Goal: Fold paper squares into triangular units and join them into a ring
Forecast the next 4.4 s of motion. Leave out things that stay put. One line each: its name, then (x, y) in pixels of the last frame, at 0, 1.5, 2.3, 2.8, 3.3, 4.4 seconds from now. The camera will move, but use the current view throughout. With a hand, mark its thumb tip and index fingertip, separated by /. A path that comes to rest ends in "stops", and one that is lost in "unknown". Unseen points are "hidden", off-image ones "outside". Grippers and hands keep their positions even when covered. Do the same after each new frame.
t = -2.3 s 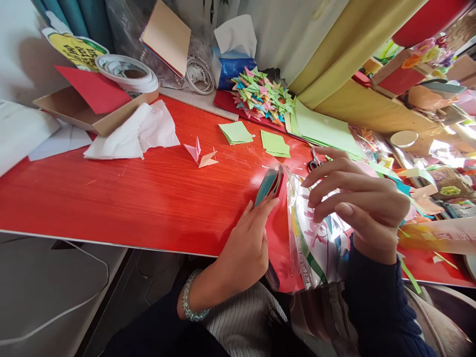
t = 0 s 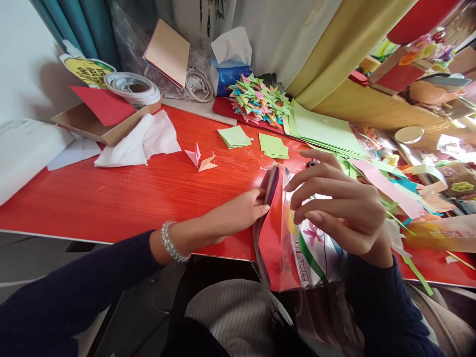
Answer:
plastic pack of colored paper: (297, 238) (319, 236) (310, 234) (309, 226) (314, 226) (302, 250)
left hand: (273, 209)/(284, 202) (292, 203)/(293, 210) (277, 224)/(283, 225) (302, 214)/(307, 215) (302, 221)/(309, 205) (248, 262)/(246, 270)
right hand: (303, 216)/(301, 228) (336, 204)/(320, 221) (312, 209)/(301, 220) (296, 148)/(308, 170) (317, 132)/(328, 160) unknown

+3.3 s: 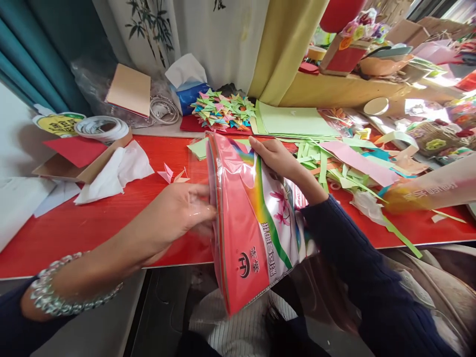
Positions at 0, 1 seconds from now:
plastic pack of colored paper: (257, 218) (265, 242)
left hand: (230, 218)/(243, 202) (206, 263)/(214, 270)

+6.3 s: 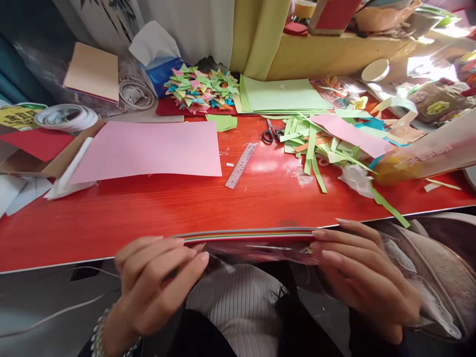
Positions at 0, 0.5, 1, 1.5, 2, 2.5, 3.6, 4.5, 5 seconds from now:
plastic pack of colored paper: (249, 245) (239, 254) (233, 241) (231, 241) (228, 242) (229, 242) (228, 242) (230, 243) (240, 281)
left hand: (191, 248)/(200, 260) (226, 282)/(245, 256) (220, 261)/(236, 241) (227, 263)/(236, 252) (223, 258)/(237, 239) (229, 263)/(239, 251) (231, 262)/(241, 245) (235, 265)/(243, 247) unknown
right hand: (322, 255)/(316, 261) (293, 263)/(277, 253) (272, 248)/(263, 239) (273, 250)/(261, 242) (270, 255)/(258, 243) (271, 255)/(259, 245) (271, 253)/(258, 248) (273, 253)/(258, 247) (308, 301)/(286, 301)

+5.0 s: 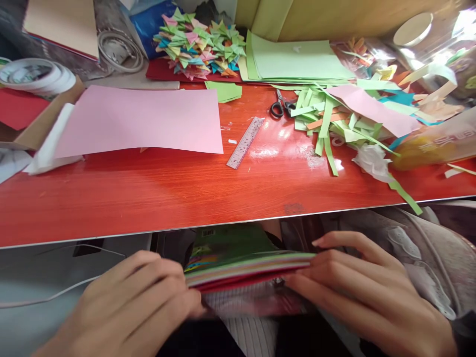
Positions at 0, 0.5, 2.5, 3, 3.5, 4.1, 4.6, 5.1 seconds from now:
plastic pack of colored paper: (242, 266) (246, 305) (258, 272) hidden hidden hidden hidden hidden
stack of large green sheets: (297, 61) (297, 61) (297, 61) (297, 61) (297, 61) (297, 61) (301, 52) (297, 48)
right hand: (320, 291)/(292, 287) outside (304, 291)/(309, 331) (341, 257)/(310, 245) unknown

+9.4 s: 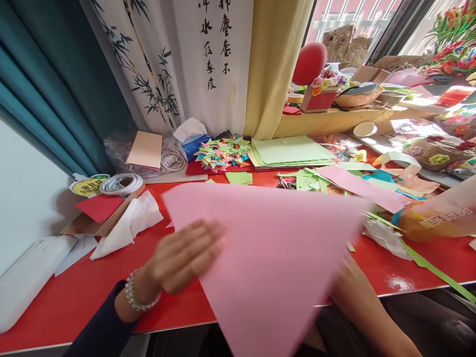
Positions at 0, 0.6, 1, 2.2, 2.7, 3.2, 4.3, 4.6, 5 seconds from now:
large pink paper sheet: (268, 258) (271, 283) (261, 285) stops
stack of pale green paper squares: hidden (215, 193) (218, 191) (213, 188) (200, 180) (205, 173) (235, 171) (233, 188) (234, 193)
stack of bright green paper squares: (239, 178) (239, 178) (239, 178) (239, 178) (239, 178) (227, 182) (234, 184) (232, 197) (231, 199)
left hand: (202, 255)/(224, 242) (236, 256)/(246, 263) (222, 206)/(223, 193) (214, 199)/(204, 183) (198, 185)/(198, 171) (204, 179)/(206, 168) (226, 191)/(218, 176) unknown

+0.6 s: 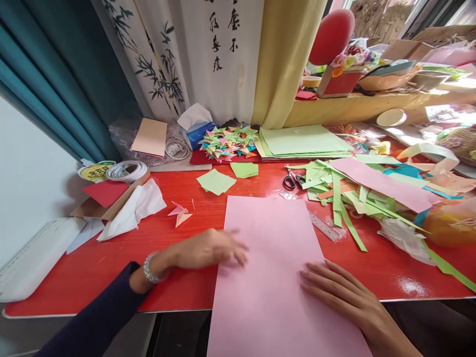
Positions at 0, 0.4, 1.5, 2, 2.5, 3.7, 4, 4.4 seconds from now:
large pink paper sheet: (271, 278) (260, 278) stops
stack of pale green paper squares: (216, 181) (220, 181) (216, 179) (203, 169) (207, 162) (240, 160) (236, 178) (237, 184)
stack of bright green paper squares: (245, 170) (245, 170) (245, 170) (245, 170) (231, 173) (238, 175) (235, 187) (235, 190)
left hand: (234, 248)/(245, 256) (224, 197)/(227, 184) (218, 189)/(208, 173) (201, 175)/(201, 160) (206, 168)/(210, 157) (230, 182)/(222, 166) unknown
right hand: (324, 315)/(301, 286) (314, 317)/(292, 284) (309, 300)/(288, 281) (298, 216)/(282, 201) (246, 175)/(234, 175) (246, 166)/(242, 168) (243, 184)/(246, 186) (240, 193)/(248, 186)

